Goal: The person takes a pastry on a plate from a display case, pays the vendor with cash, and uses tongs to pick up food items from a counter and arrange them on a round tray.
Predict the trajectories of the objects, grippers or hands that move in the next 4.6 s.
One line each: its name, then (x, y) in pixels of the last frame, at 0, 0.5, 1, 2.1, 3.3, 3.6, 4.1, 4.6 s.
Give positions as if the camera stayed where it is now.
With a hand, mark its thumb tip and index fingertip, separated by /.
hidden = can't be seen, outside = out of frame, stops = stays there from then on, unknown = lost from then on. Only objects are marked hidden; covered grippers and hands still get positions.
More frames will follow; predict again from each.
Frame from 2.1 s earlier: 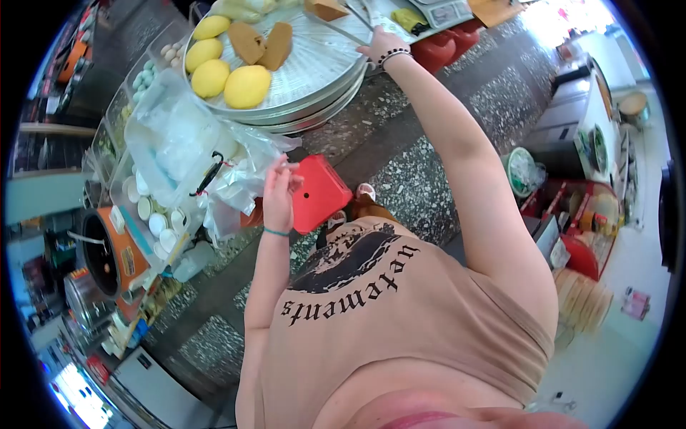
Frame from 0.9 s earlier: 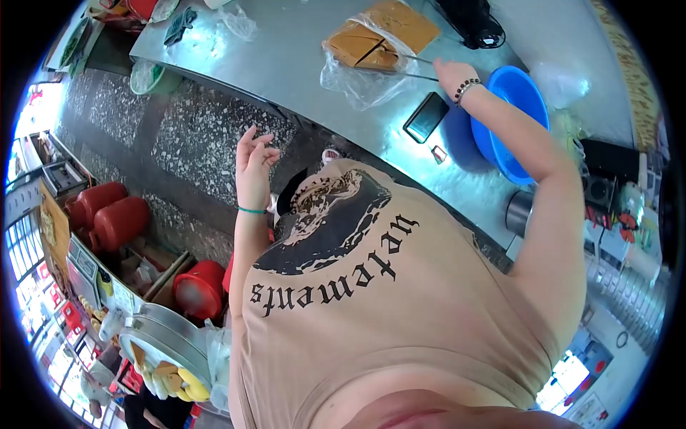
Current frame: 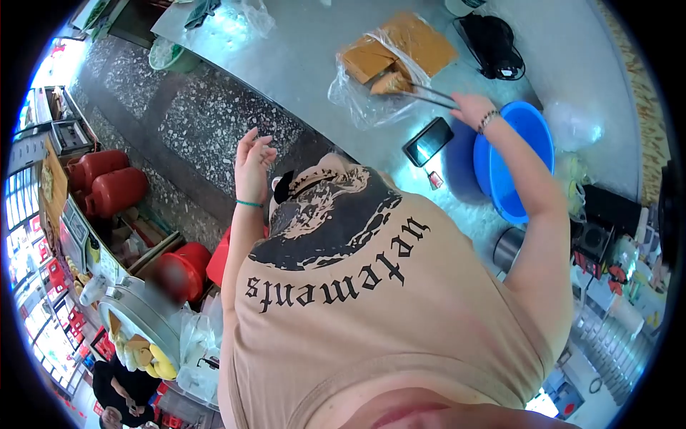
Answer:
metal tongs: (422, 93) (433, 82) (196, 96) (102, 318) (90, 311) (95, 314) (84, 319) (98, 337)
brown sponge cake slice: (390, 83) (409, 65) (175, 74) (121, 325) (113, 325) stops
left hand: (258, 144)/(257, 131) (256, 128)/(256, 116) (151, 192)/(147, 185) (131, 340)/(136, 345) (124, 329)/(125, 339) stops
right hand: (454, 113)/(456, 101) (442, 120)/(442, 120) (230, 115)/(224, 112) (92, 306)/(90, 297) (76, 297)/(78, 303) (82, 299)/(83, 304) (71, 307)/(72, 313) (93, 337)/(95, 340)

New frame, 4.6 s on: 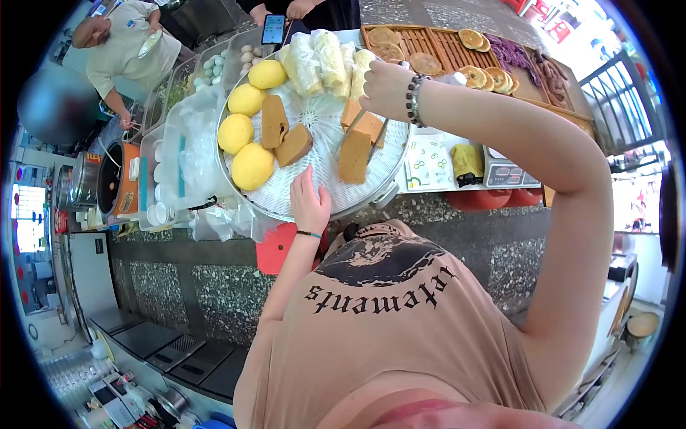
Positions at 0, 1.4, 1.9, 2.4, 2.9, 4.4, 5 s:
metal tongs: (367, 123) (406, 139) (419, 153) (381, 179) (318, 144) (311, 151) (311, 156)
left hand: (321, 188)/(309, 168) (326, 192)/(313, 168) (329, 198)/(326, 176) (333, 202)/(335, 186) (332, 203)/(328, 183) (335, 204)/(333, 191) (273, 425)/outside
right hand: (382, 103)/(375, 97) (455, 159)/(453, 123) (397, 200)/(400, 189) (368, 226)/(375, 222) (324, 195)/(340, 182) (321, 200)/(344, 189) (323, 201)/(344, 189)

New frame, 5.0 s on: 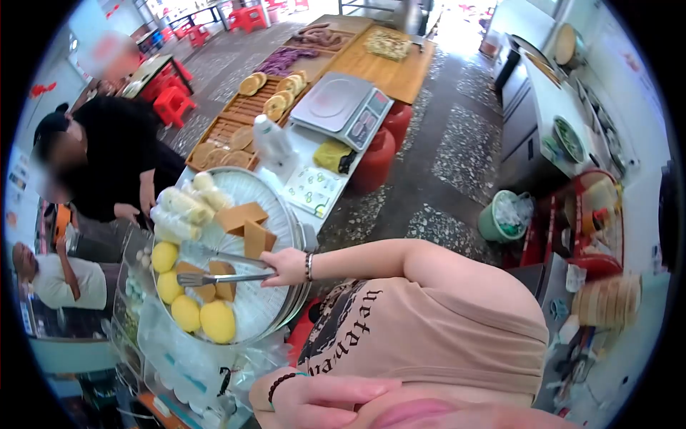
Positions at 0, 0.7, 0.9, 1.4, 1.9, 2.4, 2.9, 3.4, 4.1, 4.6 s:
left hand: outside outside outside outside outside outside outside outside outside/(389, 424) outside/(354, 407)

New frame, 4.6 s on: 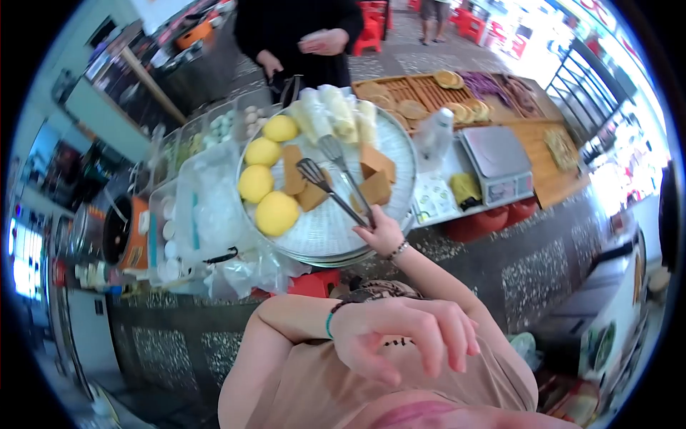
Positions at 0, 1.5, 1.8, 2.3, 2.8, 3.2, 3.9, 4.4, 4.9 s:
metal tongs: (341, 187) (345, 234) stops
bunch of pink banknotes: hidden (350, 18) (350, 18) (350, 18) (350, 18) (350, 18) (350, 18) (364, 49) (394, 61)
left hand: (388, 386)/(437, 377) (388, 80)/(377, 66) (389, 165)/(376, 142) (389, 174)/(375, 153) (414, 129)/(398, 115) (419, 164)/(404, 143) (358, 155)/(339, 125) (333, 84)/(318, 75) (376, 55)/(385, 57)
right hand: (355, 230)/(370, 219) (443, 170)/(451, 150) (458, 98)/(448, 69) (453, 185)/(450, 191) (515, 132)/(505, 124) (450, 106)/(437, 100) (412, 34)/(400, 48) (399, 31)/(401, 42) (405, 59)/(412, 61)

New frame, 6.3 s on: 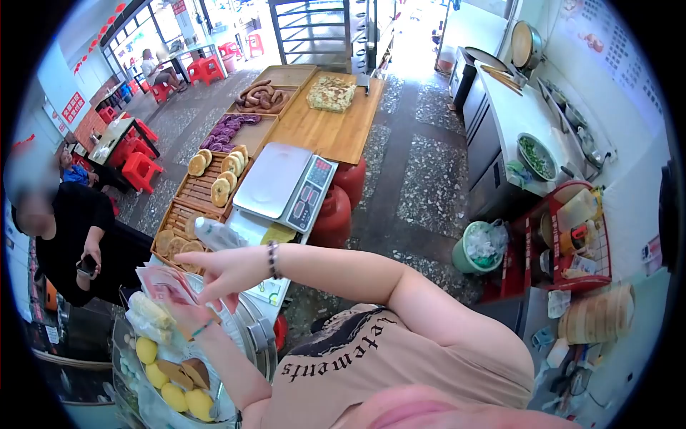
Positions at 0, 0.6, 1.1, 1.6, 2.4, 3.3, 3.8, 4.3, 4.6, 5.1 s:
bunch of pink banknotes: (166, 286) (312, 262) (355, 232) (357, 231) (347, 225) (363, 212) (433, 164) (465, 154) (470, 152) (447, 164)
left hand: (161, 287)/(161, 271) (312, 266)/(301, 249) (338, 236)/(339, 225) (339, 235)/(341, 224) (329, 229)/(329, 223) (359, 230)/(354, 217) (359, 244)/(347, 221) (343, 269)/(334, 258) (350, 270)/(341, 258) (350, 279)/(342, 268)
right hand: (205, 300)/(185, 257) (323, 276)/(323, 254) (366, 233)/(364, 226) (372, 230)/(369, 228) (365, 232)/(362, 227) (376, 219)/(374, 213) (438, 183)/(433, 176) (470, 170)/(470, 168) (473, 168)/(472, 167) (455, 175)/(452, 177)

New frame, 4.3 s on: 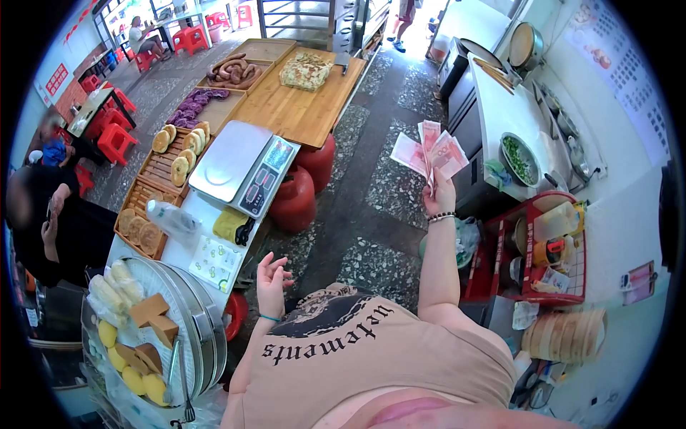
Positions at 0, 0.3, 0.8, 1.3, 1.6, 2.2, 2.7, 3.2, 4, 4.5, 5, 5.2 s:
metal tongs: (180, 375) (180, 375) (180, 375) (180, 375) (173, 373) (160, 369) (253, 210) (326, 138) (332, 134) (334, 135) (303, 189) (283, 242)
bunch of pink banknotes: (429, 152) (434, 149) (412, 154) (342, 168) (328, 163) (391, 92) (423, 45) (420, 28) (411, 26) (406, 28) hidden hidden
left hand: (279, 268)/(272, 254) (286, 270)/(279, 256) (286, 280)/(279, 266) (239, 317)/(233, 306) (185, 361)/(165, 353) (169, 377)/(153, 364) (265, 214)/(248, 197) (343, 139)/(329, 124) (349, 132)/(336, 119) (344, 131)/(330, 119) (319, 168)/(301, 158) (300, 216)/(281, 208)
right hand: (436, 168)/(437, 167) (441, 166)/(440, 166) (418, 173)/(415, 174) (357, 182)/(354, 180) (344, 182)/(344, 182) (389, 101)/(390, 102) (420, 49)/(424, 54) (419, 32)/(417, 37) (410, 30)/(409, 34) (397, 26)/(395, 23) (389, 28)/(382, 28) (303, 105)/(289, 110)

